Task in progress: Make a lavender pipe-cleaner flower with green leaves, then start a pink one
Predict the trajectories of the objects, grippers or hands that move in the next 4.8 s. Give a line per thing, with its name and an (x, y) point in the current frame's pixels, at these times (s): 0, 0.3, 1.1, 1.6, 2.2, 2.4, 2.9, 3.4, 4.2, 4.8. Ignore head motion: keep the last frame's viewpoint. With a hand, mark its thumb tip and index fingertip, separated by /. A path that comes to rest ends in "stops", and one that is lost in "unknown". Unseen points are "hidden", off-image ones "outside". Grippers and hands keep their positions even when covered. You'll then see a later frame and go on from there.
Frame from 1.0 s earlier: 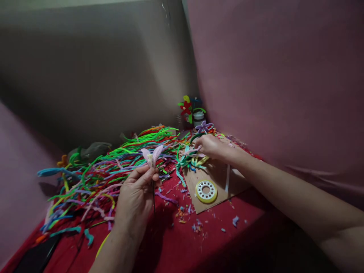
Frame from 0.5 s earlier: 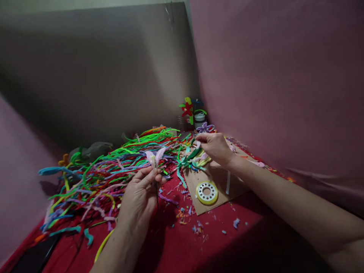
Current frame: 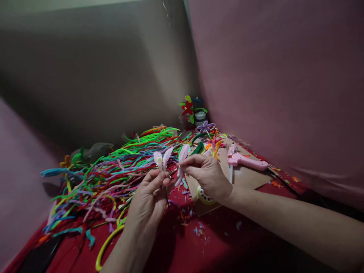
partly made pink pipe-cleaner flower on a stem: (163, 162) (172, 163) (174, 162) (177, 164) (169, 160) (168, 160) (165, 159) (159, 157) (141, 156) (145, 157)
pink pipe-cleaner petal: (183, 159) (184, 165) (186, 163) (190, 163) (186, 166) (185, 168) (155, 157) stops
pink hot glue gun: (237, 158) (237, 158) (237, 158) (237, 158) (237, 158) (237, 158) (234, 156) (239, 138) (192, 156) (192, 157)
left hand: (165, 175)/(159, 173) (176, 176)/(171, 175) (178, 178)/(170, 175) (180, 179)/(172, 175) (173, 175)/(166, 174) (173, 176)/(166, 173) (169, 174)/(162, 172) (164, 171)/(158, 171) (147, 169)/(140, 168) (150, 169)/(143, 169)
right hand: (182, 168)/(180, 165) (181, 180)/(184, 172) (184, 168)/(183, 170) (183, 169)/(185, 167) (188, 162)/(185, 161) (185, 161)/(182, 161) (245, 162)/(236, 146) (233, 148)/(228, 144) (188, 168)/(191, 178) (189, 168)/(194, 178)

